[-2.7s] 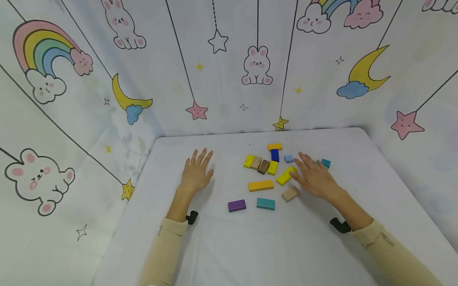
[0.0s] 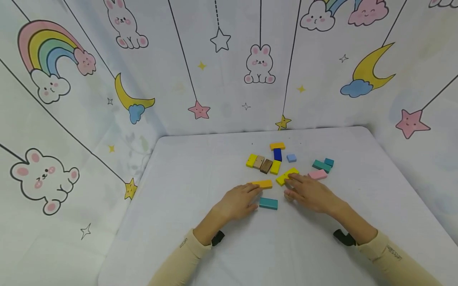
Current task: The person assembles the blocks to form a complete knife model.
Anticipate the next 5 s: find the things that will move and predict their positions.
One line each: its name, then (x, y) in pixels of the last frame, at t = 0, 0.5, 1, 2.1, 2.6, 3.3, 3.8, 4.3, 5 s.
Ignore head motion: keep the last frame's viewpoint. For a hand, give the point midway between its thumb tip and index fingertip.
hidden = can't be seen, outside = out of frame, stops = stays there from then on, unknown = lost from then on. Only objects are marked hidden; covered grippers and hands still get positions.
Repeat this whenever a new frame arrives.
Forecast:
long orange block: (260, 185) (249, 184) (240, 183) (232, 180) (227, 177) (224, 174) (223, 171) (222, 169) (222, 165)
long yellow block: (288, 176) (281, 179) (276, 179) (263, 179) (258, 177) (252, 173) (248, 170) (246, 168) (244, 164)
left hand: (261, 198) (253, 195) (246, 194) (237, 190) (232, 187) (229, 184) (228, 181) (228, 178) (228, 174)
right hand: (287, 188) (281, 190) (276, 191) (262, 189) (257, 187) unknown

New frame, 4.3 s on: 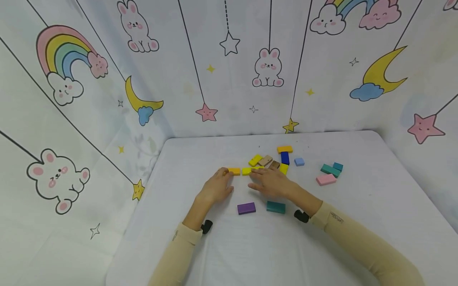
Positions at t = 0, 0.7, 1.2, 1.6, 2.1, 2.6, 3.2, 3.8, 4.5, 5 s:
left hand: (234, 181) (235, 177) (234, 175) (237, 174) (245, 175) unknown

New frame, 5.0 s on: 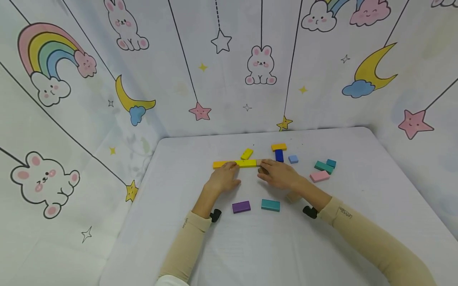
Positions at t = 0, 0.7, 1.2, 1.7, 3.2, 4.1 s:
brown wooden block: (263, 170) (265, 171) (270, 170) (277, 170) (279, 162) (278, 162)
short yellow block: hidden (281, 167) (283, 167) (289, 166) (292, 162) hidden
right hand: (261, 170) (264, 180) (269, 181) (275, 179) (276, 172) (277, 163)

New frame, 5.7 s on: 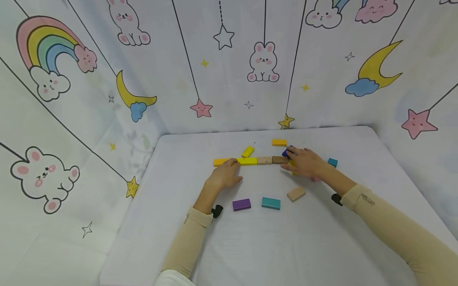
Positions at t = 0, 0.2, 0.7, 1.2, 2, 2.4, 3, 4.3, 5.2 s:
dark blue block: (288, 153) (290, 152) (294, 154) (295, 157) (294, 160) (294, 160) hidden (294, 159) (294, 159)
right hand: (287, 160) (288, 160) (292, 162) (293, 165) stops

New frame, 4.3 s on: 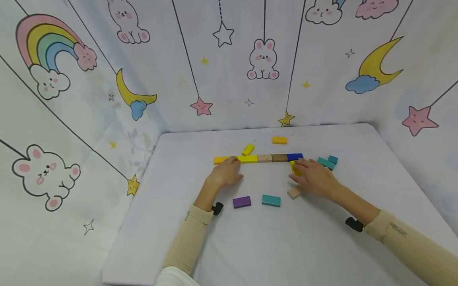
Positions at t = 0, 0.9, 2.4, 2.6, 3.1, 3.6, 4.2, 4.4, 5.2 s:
short yellow block: (295, 167) (288, 168) (266, 170) (264, 169) (260, 168) (256, 166) stops
right hand: (294, 173) (284, 180) (264, 181) (262, 181) (258, 178) (254, 176) (251, 174) (251, 174) (260, 186)

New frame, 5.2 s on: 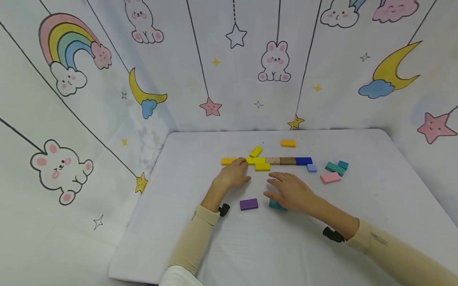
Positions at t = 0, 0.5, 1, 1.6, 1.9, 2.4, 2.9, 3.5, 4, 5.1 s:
teal rectangular block: (278, 205) (278, 205) (278, 203) (281, 193) (281, 188) (282, 181) (281, 175) (279, 170) (278, 167) (276, 167)
right hand: (268, 189) (275, 206) (279, 217) (283, 205) (283, 198) (283, 192) (282, 185) (279, 180) (277, 177) (276, 176)

